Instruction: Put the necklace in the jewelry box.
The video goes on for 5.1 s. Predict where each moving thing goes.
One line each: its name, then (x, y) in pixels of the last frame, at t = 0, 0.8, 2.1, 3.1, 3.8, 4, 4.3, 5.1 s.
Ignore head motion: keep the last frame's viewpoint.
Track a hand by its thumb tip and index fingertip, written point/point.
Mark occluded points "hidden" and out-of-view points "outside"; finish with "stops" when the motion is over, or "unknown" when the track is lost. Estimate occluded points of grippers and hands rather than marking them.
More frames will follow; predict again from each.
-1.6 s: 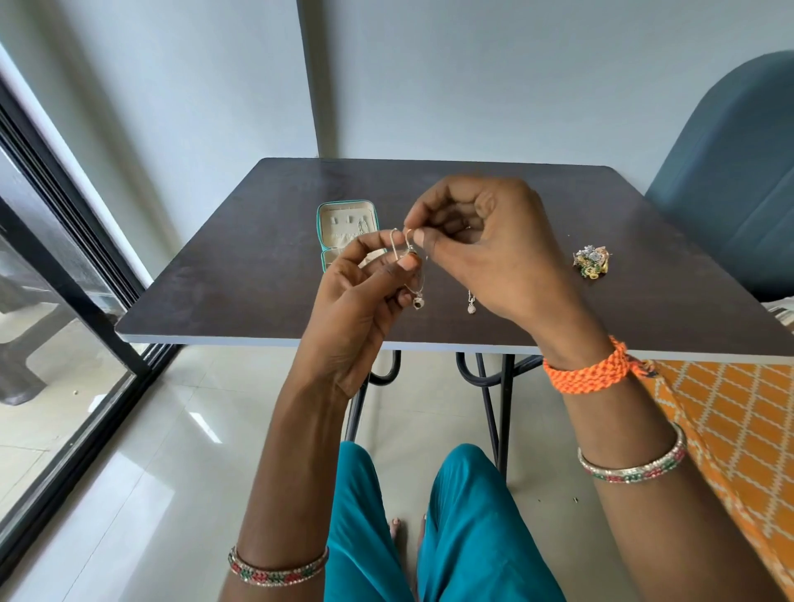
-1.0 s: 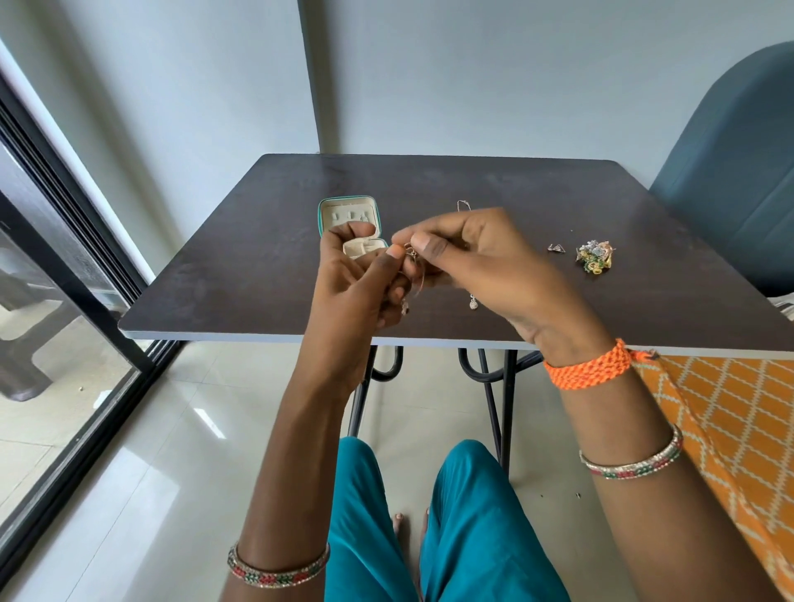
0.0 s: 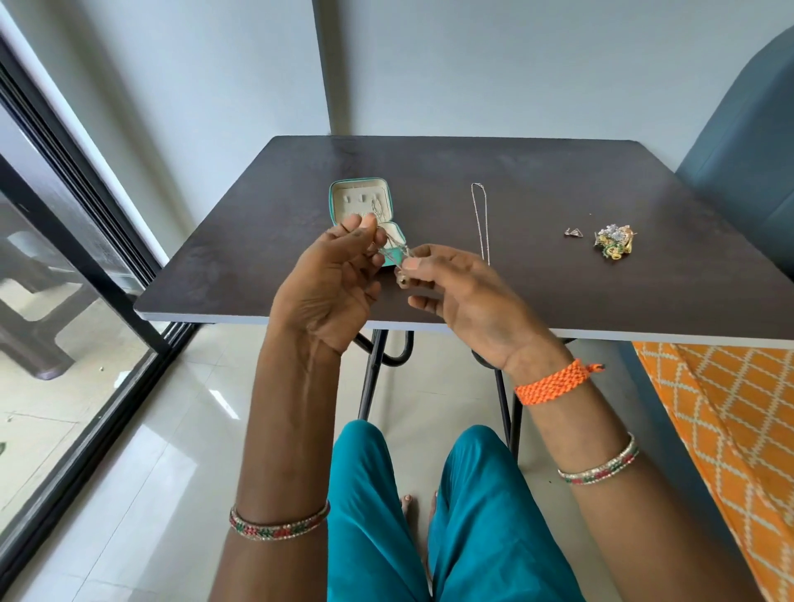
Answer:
silver necklace with small dark pendant: (399, 257) (425, 241) (414, 241) (387, 259) (400, 236) (392, 222) (379, 211) (365, 207)
left hand: (378, 221)/(378, 215) (427, 204)/(406, 196) (415, 197)/(389, 171) (397, 220)/(376, 205) (380, 230)/(354, 232) (382, 228)/(350, 218) (370, 201)/(342, 188) (369, 188)/(355, 155)
right hand: (394, 269)/(396, 272) (442, 240)/(443, 237) (416, 221)/(409, 224) (403, 249)/(392, 245) (405, 230)/(402, 237) (401, 212)/(395, 216) (392, 205)/(378, 205) (372, 195)/(365, 183)

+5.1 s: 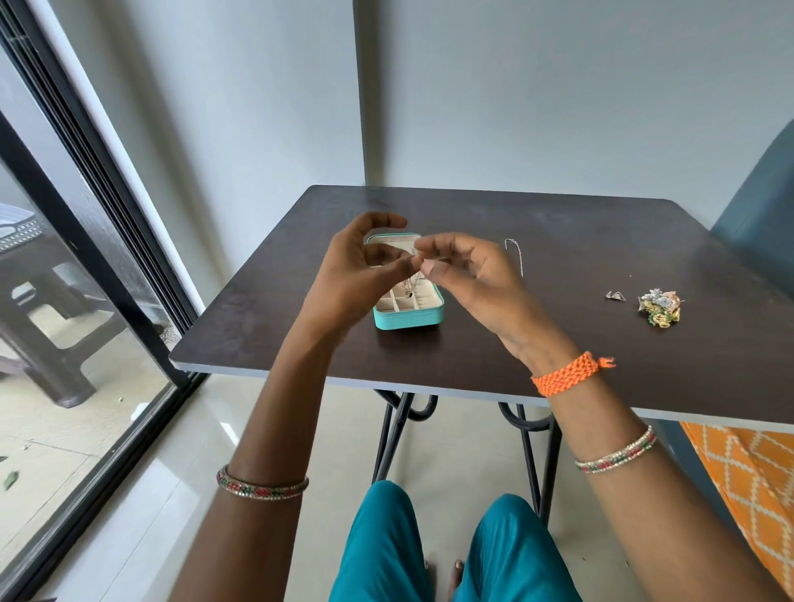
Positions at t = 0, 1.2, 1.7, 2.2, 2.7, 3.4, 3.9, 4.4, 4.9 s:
silver necklace with small dark pendant: (413, 276) (386, 263) (384, 256) stops
left hand: (419, 258)/(406, 225) (373, 243)/(379, 252) (365, 249)/(371, 240) stops
right hand: (421, 264)/(415, 252) (384, 251)/(384, 245) (380, 239)/(381, 235) (377, 238)/(386, 233) (379, 240)/(383, 235) (380, 275)/(383, 267) (381, 262)/(383, 259) (403, 268)/(384, 260) (400, 272)/(384, 268)

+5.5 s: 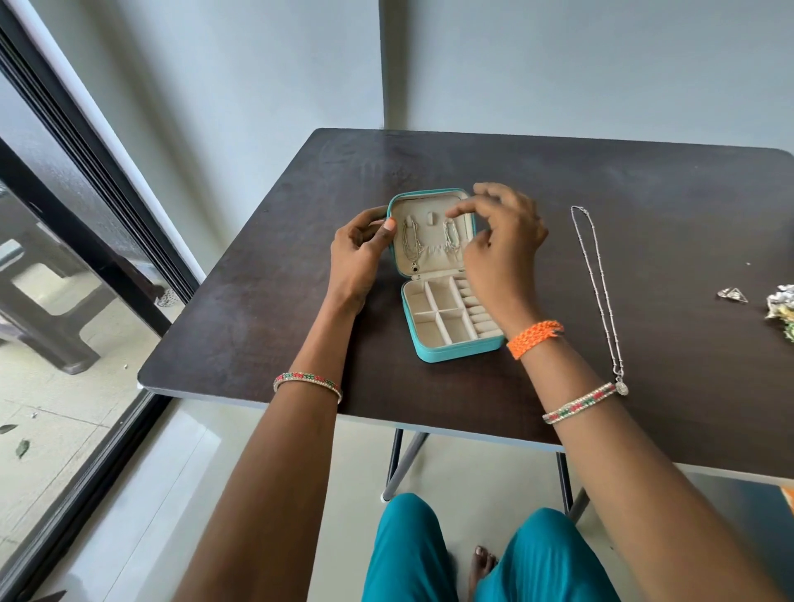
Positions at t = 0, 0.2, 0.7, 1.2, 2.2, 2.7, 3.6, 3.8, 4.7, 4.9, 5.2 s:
silver necklace with white pendant: (599, 295) (599, 295) (599, 295) (601, 298) hidden hidden outside hidden outside outside outside
turquoise jewelry box: (443, 279) (449, 283) (477, 303) stops
left hand: (389, 223)/(394, 215) (399, 228)/(403, 227) (410, 221)/(426, 254) (382, 216)/(396, 224) (785, 115)/(779, 182) (654, 224)/(712, 270) (657, 349)/(627, 399) (718, 354)/(675, 275) (520, 322)/(502, 302) (536, 310)/(533, 302) (608, 328)/(621, 321)
right hand: (499, 247)/(458, 216) (579, 252)/(540, 214) (609, 226)/(601, 219) (592, 201)/(589, 212) outside (743, 335)/(766, 348) (601, 391)/(601, 389) (634, 356)/(653, 387) (756, 347)/outside (700, 350)/(735, 304) (641, 409)/(635, 360)

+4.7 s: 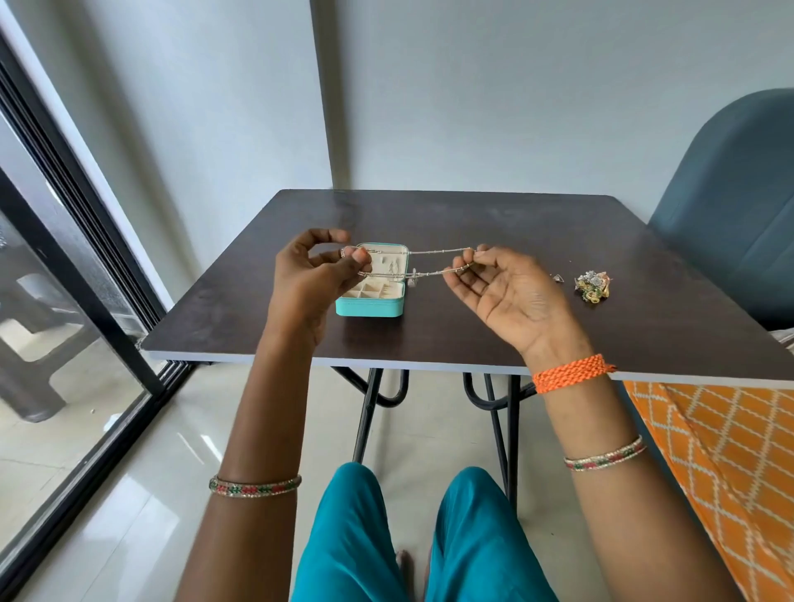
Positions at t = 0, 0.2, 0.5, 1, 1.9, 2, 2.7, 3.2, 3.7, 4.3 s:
silver necklace with white pendant: (413, 266) (408, 286) (415, 317) (428, 295) (412, 305) (412, 299) (400, 261) (390, 236) (388, 242) (384, 248)
left hand: (363, 252)/(349, 238) (371, 246)/(364, 239) (406, 254)/(415, 252) (436, 258)/(428, 226) (395, 278)/(381, 231) (392, 273)/(392, 221) (394, 229)/(389, 181) (380, 208)/(375, 207) (341, 235)/(343, 259) (348, 246)/(346, 264)
right hand: (470, 257)/(480, 248) (450, 263)/(459, 239) (412, 281)/(398, 253) (440, 254)/(429, 236) (415, 318)/(419, 323) (410, 316)/(414, 324) (399, 227)/(394, 215) (384, 207)/(381, 216) (392, 222)/(385, 228) (379, 219)/(377, 222)

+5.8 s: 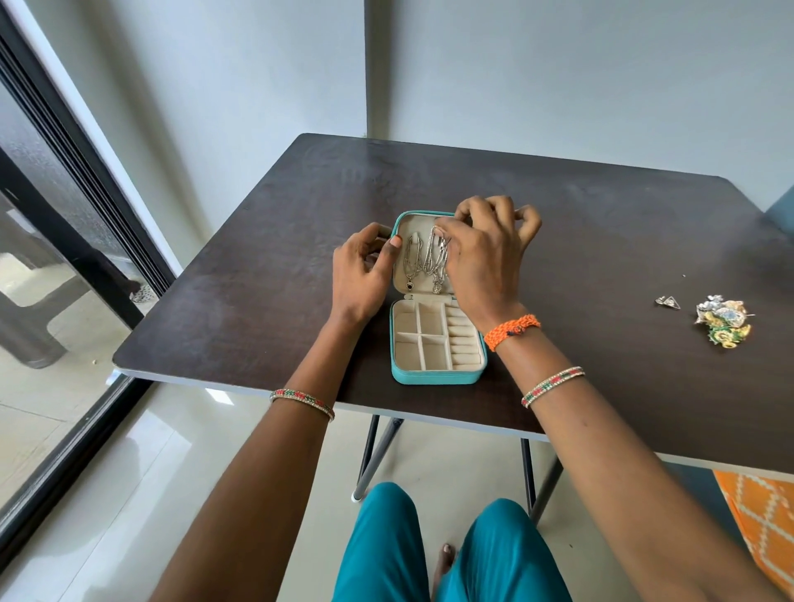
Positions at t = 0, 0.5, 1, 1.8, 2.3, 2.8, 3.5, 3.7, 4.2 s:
silver necklace with white pendant: (438, 257) (440, 256) (440, 258) (433, 262) (435, 262) (447, 288) stops
turquoise jewelry box: (435, 299) (435, 299) (435, 299) (435, 299) (435, 299) (438, 308) (441, 314) (447, 319) (446, 318)
left hand: (395, 236)/(402, 246) (395, 236)/(401, 244) (397, 234)/(400, 246) (393, 236)/(395, 250) (393, 237)/(395, 250) (410, 256)/(404, 270) (390, 298)/(384, 275) (392, 307)/(399, 288) (617, 373)/(620, 344)
right hand: (457, 228)/(446, 229) (440, 225)/(453, 218) (447, 226)/(447, 221) (463, 295)/(434, 272) (468, 296)/(441, 263) (468, 301)/(453, 295) (510, 315)/(507, 283) (520, 334)/(510, 298) (642, 366)/(642, 330)

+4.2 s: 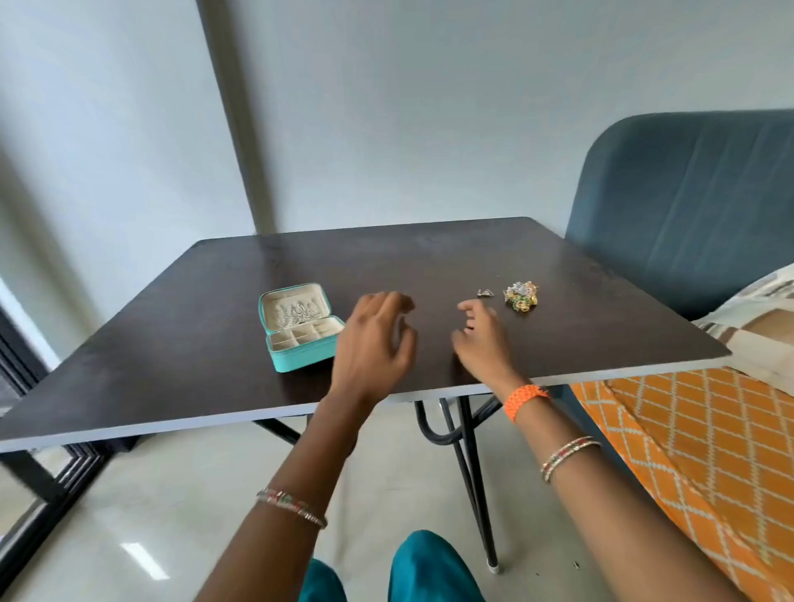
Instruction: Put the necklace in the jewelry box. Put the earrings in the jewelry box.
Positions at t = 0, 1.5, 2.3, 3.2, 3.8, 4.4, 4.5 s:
turquoise jewelry box: (301, 328) (301, 328) (324, 315) (343, 314) stops
small silver earring: hidden (528, 318) (400, 304) (356, 306) (358, 313) stops
left hand: (405, 319)/(410, 304) (457, 345)/(448, 311) (297, 312)/(295, 316) (312, 326)/(306, 305) stops
right hand: (462, 333)/(457, 309) (532, 316)/(533, 311) (403, 305)/(399, 297) (359, 304)/(358, 300) (360, 311)/(363, 309) (371, 310)/(357, 314) (371, 310)/(357, 314)

